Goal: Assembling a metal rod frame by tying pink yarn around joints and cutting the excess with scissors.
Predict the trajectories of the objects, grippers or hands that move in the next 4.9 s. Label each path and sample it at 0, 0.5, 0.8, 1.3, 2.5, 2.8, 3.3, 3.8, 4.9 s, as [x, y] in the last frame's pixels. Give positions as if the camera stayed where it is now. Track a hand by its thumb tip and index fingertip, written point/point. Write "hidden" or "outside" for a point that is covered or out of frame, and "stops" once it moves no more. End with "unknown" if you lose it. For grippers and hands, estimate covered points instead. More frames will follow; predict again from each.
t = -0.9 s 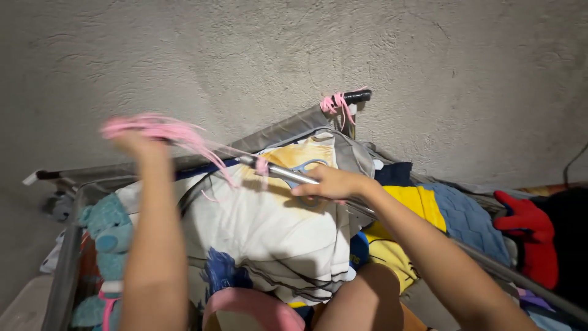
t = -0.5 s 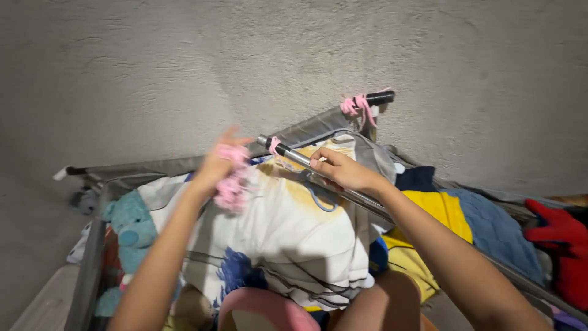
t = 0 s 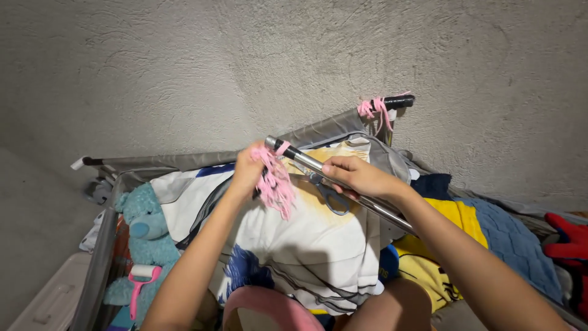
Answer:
bundle of pink yarn: [274, 182] [175, 155] [264, 189] [278, 186] [289, 190] [305, 199] [310, 208] [327, 225] [316, 223]
metal rod with black taped tip: [377, 208] [378, 206] [369, 207] [363, 221] [353, 209] [338, 202] [345, 217] [362, 220] [351, 228]
metal rod with silver tip: [453, 244] [453, 244] [453, 244] [453, 244] [453, 244] [453, 244] [453, 244] [440, 219] [372, 226]
blue-handled scissors: [324, 188] [324, 188] [324, 188] [324, 188] [324, 188] [324, 188] [324, 188] [324, 188] [373, 192]
left hand: [269, 154]/[272, 150] [137, 136]/[148, 134] [268, 159]/[269, 147] [264, 155]/[265, 138] [275, 159]/[278, 162] [297, 170]/[303, 168] [300, 177]/[308, 180] [329, 199]/[332, 192] [309, 194]/[316, 196]
right hand: [323, 170]/[320, 180] [331, 168]/[334, 178] [318, 175]/[323, 171] [312, 194]/[309, 185] [360, 226]/[365, 206] [340, 213]/[338, 190] [372, 194]/[377, 183] [369, 194]/[367, 181] [388, 197]/[386, 196]

